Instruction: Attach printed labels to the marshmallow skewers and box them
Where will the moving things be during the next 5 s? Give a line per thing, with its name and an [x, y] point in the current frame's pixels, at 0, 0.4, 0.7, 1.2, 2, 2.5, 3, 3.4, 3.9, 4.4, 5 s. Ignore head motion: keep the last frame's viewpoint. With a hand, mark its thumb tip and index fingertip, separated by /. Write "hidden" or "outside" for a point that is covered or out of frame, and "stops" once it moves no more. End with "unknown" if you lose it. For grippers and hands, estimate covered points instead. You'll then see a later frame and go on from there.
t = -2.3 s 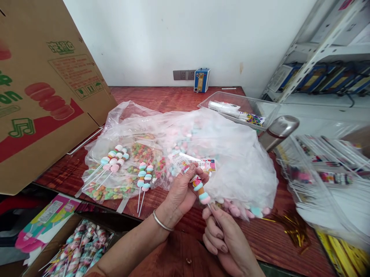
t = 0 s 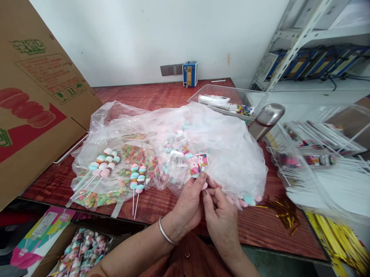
pastel marshmallow skewer: [198, 172] [195, 177] [200, 175] [195, 162] [200, 154] [201, 153] [195, 153] [202, 152] [203, 152] [203, 153] [208, 156]
printed clear wrapper: [193, 164] [186, 163] [191, 163] [190, 154] [199, 152] [200, 151] [194, 152] [201, 151] [203, 151] [203, 152] [208, 156]
left hand: [200, 170]/[206, 175] [188, 153]/[192, 153] [190, 152]/[196, 159] [195, 149]/[199, 153] [213, 165]/[215, 161] [207, 164]/[212, 165] [208, 167]/[210, 164] [210, 171]/[214, 172] [210, 170]/[211, 170] [209, 171]/[212, 167] [212, 173]/[209, 175]
right hand: [206, 192]/[203, 198] [207, 195]/[204, 199] [212, 198]/[209, 190] [206, 186]/[201, 189] [206, 177]/[200, 172] [208, 176]/[204, 182] [210, 173]/[208, 180] [210, 174]/[208, 184] [210, 175]/[207, 176] [207, 178]/[205, 186] [212, 185]/[206, 195]

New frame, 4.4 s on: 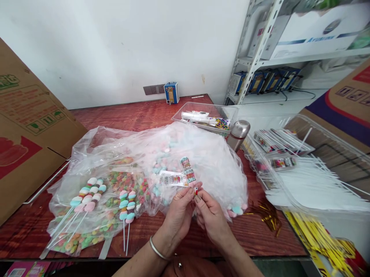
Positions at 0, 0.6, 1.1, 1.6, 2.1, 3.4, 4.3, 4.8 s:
pastel marshmallow skewer: [188, 172] [193, 174] [199, 180] [201, 182] [218, 194] [223, 186] [215, 180] [222, 188]
printed clear wrapper: [188, 171] [193, 174] [199, 180] [201, 182] [218, 194] [223, 186] [215, 180] [222, 188]
gold twist tie: hidden hidden hidden hidden [262, 209] [214, 200] [210, 199] [214, 205]
left hand: [195, 189]/[198, 184] [198, 191]/[197, 193] [200, 197]/[198, 197] [200, 199]/[198, 204] [201, 199]/[204, 199] [216, 197]/[215, 199] [209, 196]/[212, 196] [215, 208]/[221, 205]
right hand: [195, 197]/[194, 204] [200, 204]/[196, 214] [277, 237]/[277, 234] [253, 211]/[256, 218] [264, 215]/[259, 215] [217, 200]/[218, 195] [213, 202]/[214, 196] [217, 205]/[214, 214]

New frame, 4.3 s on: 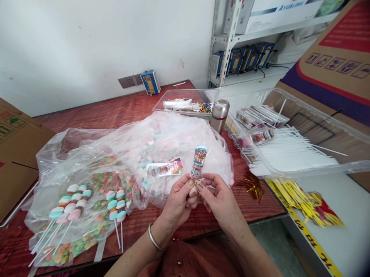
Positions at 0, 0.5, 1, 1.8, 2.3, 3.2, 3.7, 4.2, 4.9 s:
pastel marshmallow skewer: [198, 163] [206, 169] [199, 166] [195, 219] [175, 243] hidden hidden hidden hidden
printed clear wrapper: [198, 163] [206, 169] [199, 166] [195, 221] [174, 245] hidden hidden hidden hidden
printed clear wrapper: [165, 168] [165, 168] [165, 168] [165, 168] [165, 168] [164, 169] [157, 173] [159, 183] [134, 196]
gold twist tie: [195, 182] [200, 187] [194, 183] [202, 184] [182, 205] hidden hidden hidden hidden
left hand: [194, 179]/[198, 178] [200, 189]/[207, 186] [195, 183]/[202, 181] [177, 214]/[188, 217] [170, 225]/[192, 215] unknown
right hand: [198, 184]/[199, 179] [203, 186]/[201, 195] [196, 185]/[194, 183] [206, 188]/[202, 188] [186, 207]/[189, 211] [176, 164]/[174, 157] [172, 164]/[166, 161] [168, 176]/[173, 181] [149, 197]/[146, 191]

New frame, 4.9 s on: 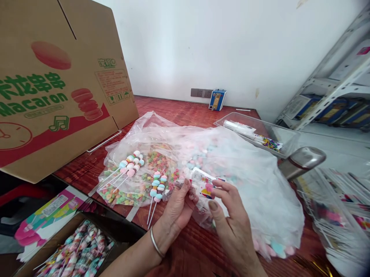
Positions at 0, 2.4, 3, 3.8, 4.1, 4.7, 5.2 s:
pastel marshmallow skewer: [161, 189] [193, 219] [218, 207] [229, 196] [227, 193] [224, 191] [226, 187]
printed clear wrapper: [188, 189] [167, 192] [192, 182] [208, 176] [210, 174] [211, 175] [216, 174]
left hand: [189, 179]/[188, 182] [170, 187]/[167, 189] [191, 174]/[189, 179] [213, 167]/[212, 172] [217, 165]/[216, 170] [222, 168]/[220, 174] [228, 173]/[230, 179]
right hand: [212, 201]/[208, 193] [226, 241]/[219, 261] [250, 231]/[244, 248] unknown

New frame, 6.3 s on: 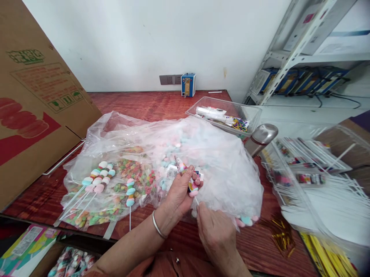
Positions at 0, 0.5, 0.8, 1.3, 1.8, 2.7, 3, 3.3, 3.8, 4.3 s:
pastel marshmallow skewer: [188, 181] [193, 175] [190, 174] [198, 170] [200, 166] [204, 174] [222, 198] [220, 197] [227, 203] [224, 200]
printed clear wrapper: [185, 175] [192, 174] [190, 174] [198, 170] [200, 166] [204, 174] [222, 198] [220, 197] [227, 203] [224, 200]
left hand: [195, 165]/[193, 172] [187, 161]/[191, 161] [199, 170]/[199, 168] [212, 190]/[220, 192] [209, 185]/[209, 186] [215, 197]/[213, 193] [234, 227]/[232, 223] [230, 221]/[226, 217] [229, 222]/[230, 223] [216, 212]/[213, 220]
right hand: [200, 209]/[196, 210] [204, 200]/[200, 208] [201, 202]/[195, 207] [209, 197]/[202, 193] [206, 196]/[199, 199] [219, 202]/[212, 206] [237, 230]/[227, 231] [294, 263]/[285, 257] [276, 241]/[270, 240] [285, 248]/[277, 249]

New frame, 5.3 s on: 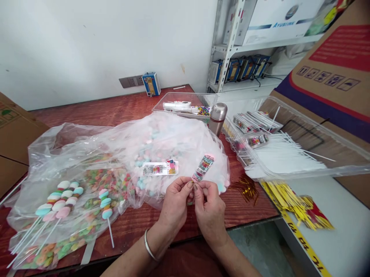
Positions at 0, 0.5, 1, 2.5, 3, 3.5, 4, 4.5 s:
pastel marshmallow skewer: [202, 168] [202, 170] [196, 166] [73, 236] hidden hidden hidden hidden
printed clear wrapper: [202, 168] [202, 170] [196, 166] [73, 236] hidden hidden hidden hidden
printed clear wrapper: [160, 168] [160, 168] [160, 168] [160, 168] [161, 168] [151, 172] [163, 179] [163, 181]
left hand: [195, 181]/[194, 183] [191, 187]/[197, 186] [192, 184]/[197, 182] [93, 231]/[93, 225] unknown
right hand: [198, 185]/[197, 185] [198, 189]/[195, 192] [196, 189]/[195, 181] [157, 195]/[156, 191] [170, 162]/[169, 163] [161, 159]/[160, 161] [173, 173]/[171, 180] [171, 173]/[174, 181]

